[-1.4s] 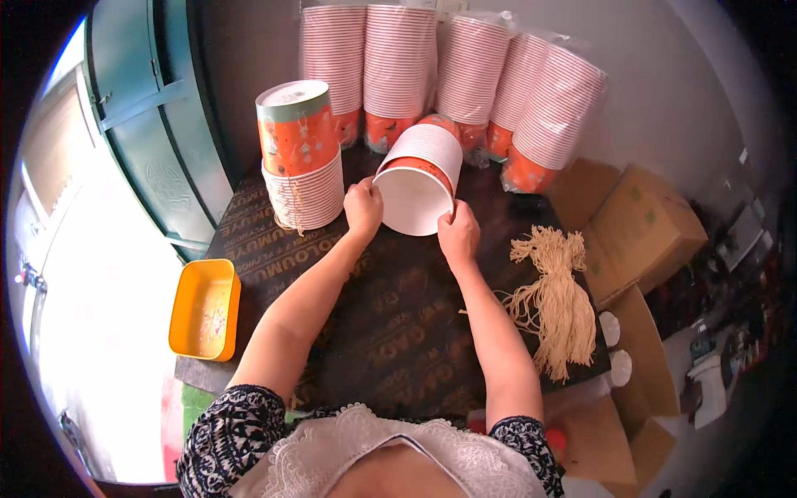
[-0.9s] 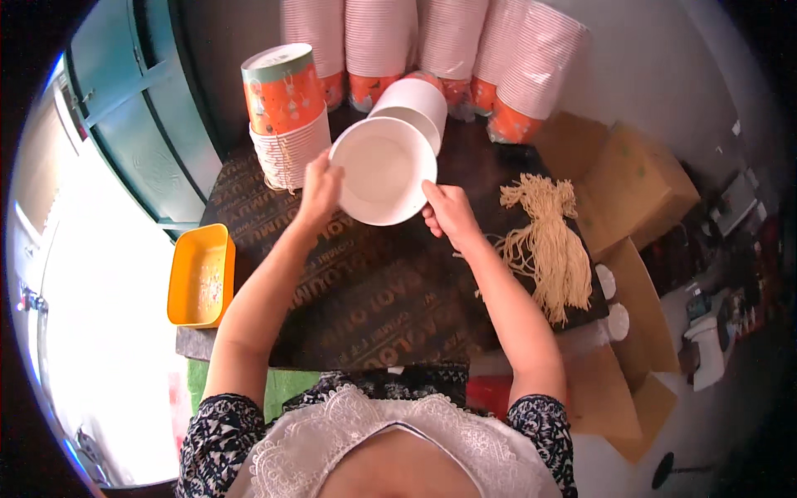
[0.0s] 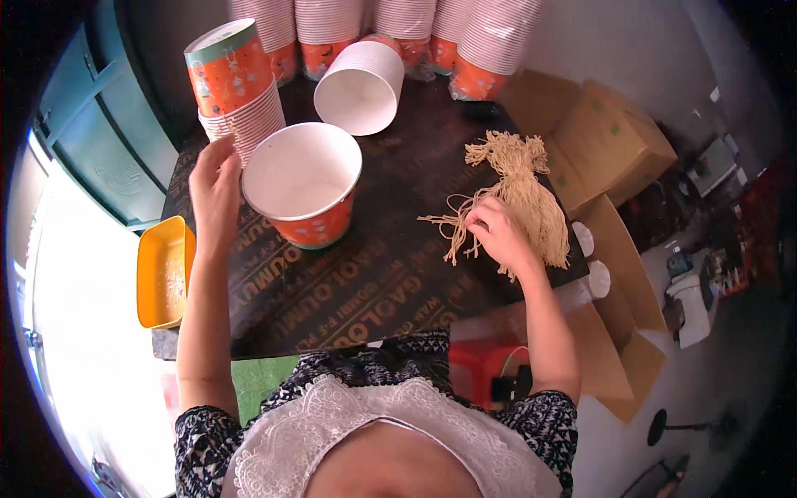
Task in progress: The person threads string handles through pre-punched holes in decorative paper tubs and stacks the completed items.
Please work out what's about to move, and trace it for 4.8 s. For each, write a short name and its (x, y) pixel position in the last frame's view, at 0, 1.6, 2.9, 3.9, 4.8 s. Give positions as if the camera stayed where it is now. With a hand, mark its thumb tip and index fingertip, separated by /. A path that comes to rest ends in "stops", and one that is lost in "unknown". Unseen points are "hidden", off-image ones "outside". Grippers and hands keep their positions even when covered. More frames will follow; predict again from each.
beige string: hidden (342, 276) (355, 274) (347, 243) hidden
left hand: (228, 155)/(230, 139) (325, 264)/(331, 270) (346, 281)/(344, 290) (301, 226)/(303, 255) (282, 231)/(283, 262)
right hand: (472, 224)/(473, 222) (359, 285)/(354, 272) (373, 267)/(380, 265) (361, 256)/(363, 261) unknown

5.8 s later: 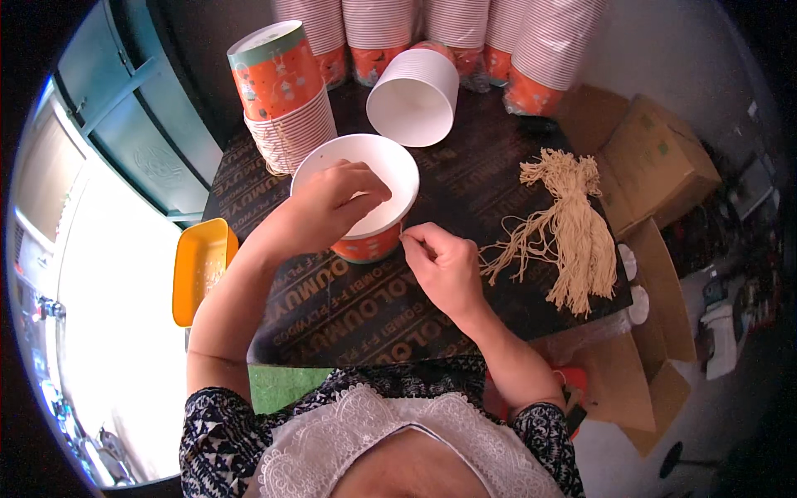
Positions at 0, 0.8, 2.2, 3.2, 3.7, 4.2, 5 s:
beige string: (403, 233) (402, 236) (402, 244) (405, 230) (404, 228) (404, 222) (383, 219)
left hand: (373, 202)/(384, 198) (391, 239)/(404, 220) (391, 251)/(394, 233) (381, 195)/(385, 195) (382, 211)/(393, 206) (385, 221)/(399, 214) (369, 216)/(368, 215)
right hand: (407, 240)/(409, 238) (413, 247)/(413, 242) (411, 251)/(410, 255) (413, 234)/(415, 240) (409, 231)/(414, 236) (403, 227)/(407, 230) (402, 236)/(406, 216)

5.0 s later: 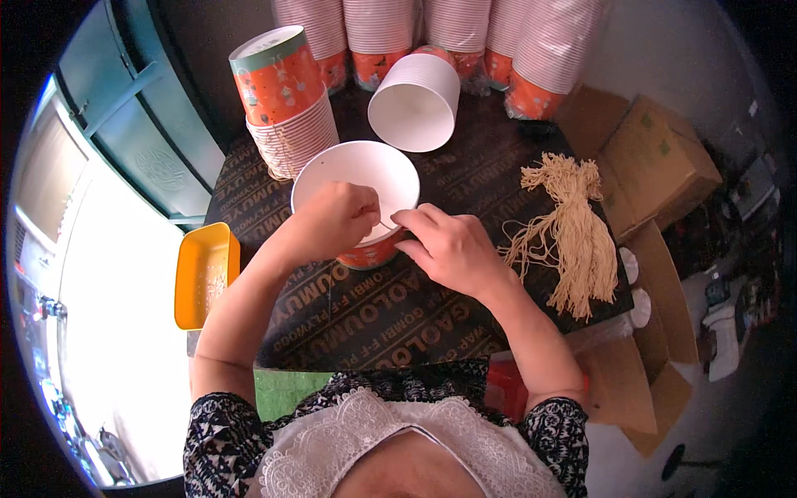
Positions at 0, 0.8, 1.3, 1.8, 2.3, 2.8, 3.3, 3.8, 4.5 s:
orange patterned paper tub: (357, 200) (362, 181) (358, 183) (354, 187) (352, 188) (358, 187) (361, 188) (361, 188) (354, 189)
left hand: (371, 222)/(370, 221) (370, 229)/(366, 229) (377, 218)/(380, 225) (380, 226)/(378, 235) (387, 240)/(386, 237) (385, 227)/(383, 234) (388, 233)/(385, 239) stops
right hand: (404, 242)/(408, 222) (395, 236)/(393, 231) (389, 241)/(397, 240) (403, 224)/(396, 219) (401, 236)/(396, 235) (392, 233)/(391, 229) (398, 232)/(396, 225) (395, 233)/(400, 233) (394, 237)/(395, 229)

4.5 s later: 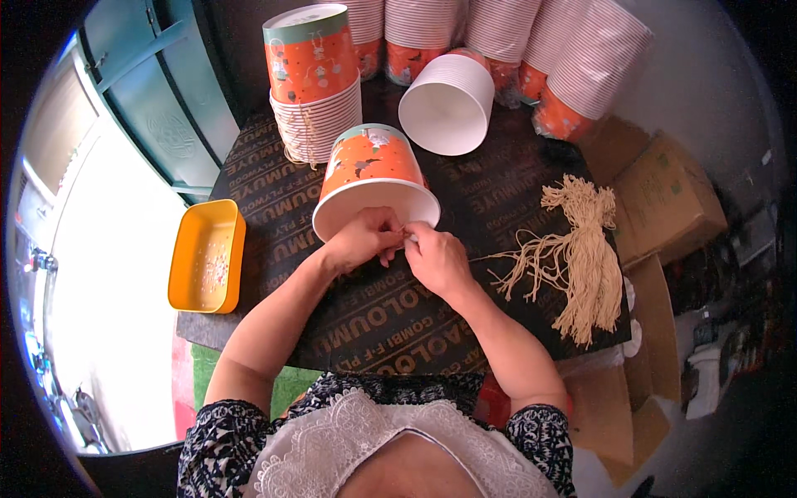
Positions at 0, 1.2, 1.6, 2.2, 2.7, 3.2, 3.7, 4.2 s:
beige string: (407, 237) (369, 293) (369, 291) (368, 299) (368, 297) (369, 292) (354, 293) (354, 289)
left hand: (404, 237)/(398, 241) (400, 243)/(394, 241) (403, 242)/(395, 241) (398, 237)/(400, 227) (400, 237)/(396, 228) (399, 233)/(391, 226) (391, 228)/(390, 225) (389, 229)/(387, 229)
right hand: (410, 239)/(410, 231) (381, 283)/(391, 283) (411, 232)/(411, 227) (416, 233)/(410, 220) (417, 229)/(409, 214) (413, 231)/(412, 225) (410, 244)/(413, 240) (418, 244)/(412, 233)

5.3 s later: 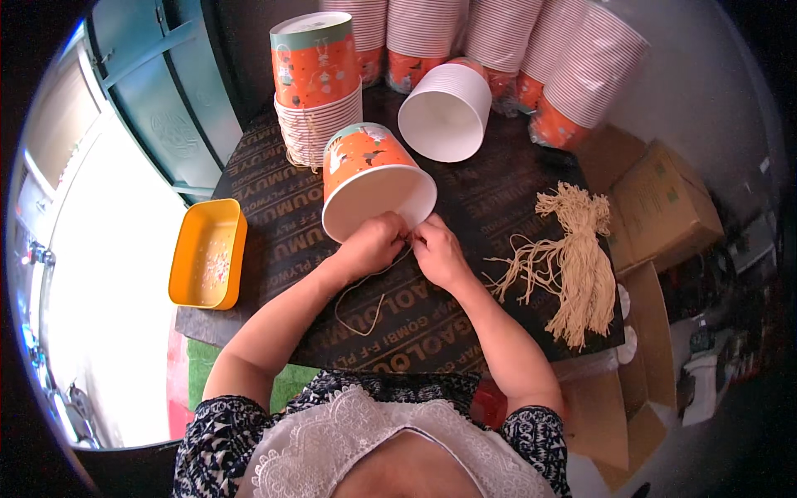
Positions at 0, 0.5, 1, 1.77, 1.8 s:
beige string: (349, 291) (352, 288) (393, 296) (387, 294) (387, 294)
left hand: (401, 241)/(401, 237) (399, 239)/(398, 237) (404, 230)/(403, 229) (400, 221)/(403, 221) (400, 221)/(403, 221)

